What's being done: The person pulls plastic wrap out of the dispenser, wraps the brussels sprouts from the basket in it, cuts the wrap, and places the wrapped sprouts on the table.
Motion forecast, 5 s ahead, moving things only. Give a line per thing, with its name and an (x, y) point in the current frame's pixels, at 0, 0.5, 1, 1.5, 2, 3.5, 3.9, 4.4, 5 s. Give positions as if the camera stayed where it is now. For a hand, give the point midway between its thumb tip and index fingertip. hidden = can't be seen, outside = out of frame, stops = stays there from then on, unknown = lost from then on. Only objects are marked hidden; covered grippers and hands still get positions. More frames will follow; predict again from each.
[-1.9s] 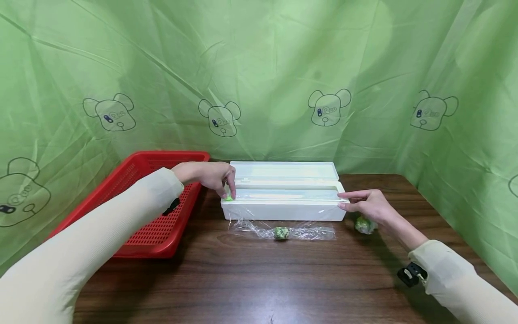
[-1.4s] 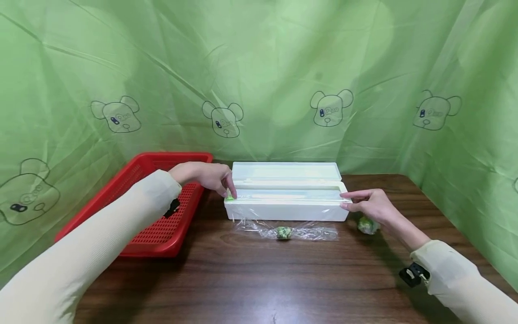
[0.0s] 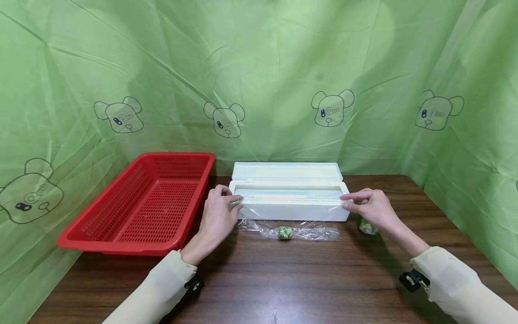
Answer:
left hand: (240, 203) (240, 205) (239, 207) (236, 214) (235, 223) (236, 233) (236, 238) (241, 236) (267, 234)
right hand: (342, 202) (342, 204) (343, 205) (343, 210) (341, 218) (339, 227) (337, 229) (337, 231) (317, 231)

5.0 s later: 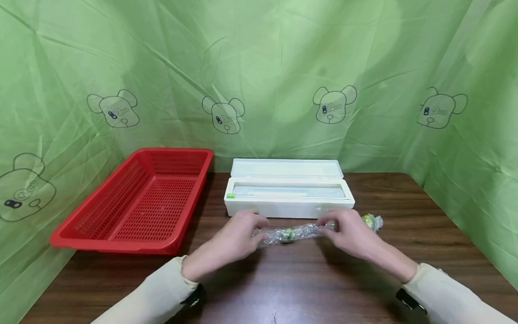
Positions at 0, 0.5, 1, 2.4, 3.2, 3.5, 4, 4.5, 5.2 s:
brussels sprout: (287, 235) (288, 235) (287, 238) (289, 247) stops
sheet of clear plastic wrap: (290, 234) (289, 235) (288, 238) (296, 258) (296, 258) (294, 251) (289, 242) (283, 240) (286, 236)
left hand: (267, 233) (281, 239) (284, 239) (281, 249) (291, 251) (291, 251) (291, 252) (282, 252) (284, 239)
right hand: (318, 230) (296, 238) (295, 249) (298, 263) (303, 277) (298, 256) (285, 240) stops

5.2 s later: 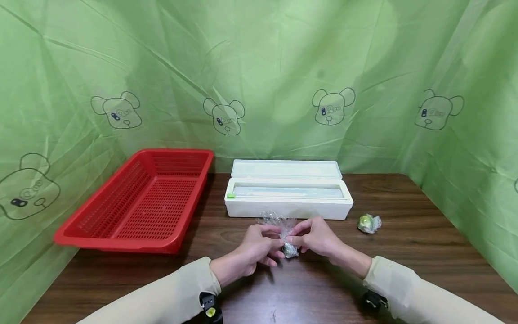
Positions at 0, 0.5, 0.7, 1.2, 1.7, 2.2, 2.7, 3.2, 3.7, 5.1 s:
sheet of clear plastic wrap: (285, 236) (285, 236) (284, 236) (284, 234) (288, 237) (288, 236) (290, 237) (292, 246) (293, 254) (290, 245)
left hand: (284, 238) (280, 239) (270, 235) (270, 228) (283, 221) (288, 240) (291, 244) (286, 243) (287, 248) (289, 251)
right hand: (286, 242) (287, 242) (287, 242) (287, 242) (287, 241) (288, 235) (289, 233) (293, 249) (293, 260) (289, 250)

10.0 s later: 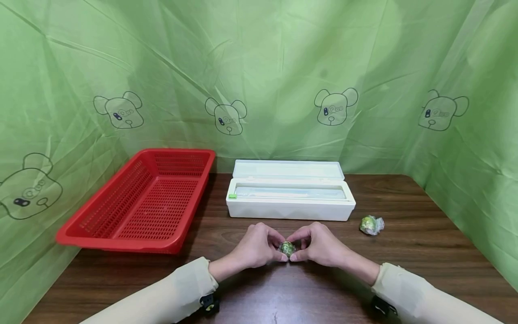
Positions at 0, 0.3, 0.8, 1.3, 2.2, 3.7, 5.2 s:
wrapped brussels sprout: (372, 225) (372, 225) (372, 225) (372, 225) (371, 225) (335, 242) (314, 251)
left hand: (286, 255) (286, 255) (283, 248) (278, 235) (292, 236) stops
right hand: (287, 253) (287, 253) (298, 245) (346, 232) (373, 226) (339, 244) (318, 256)

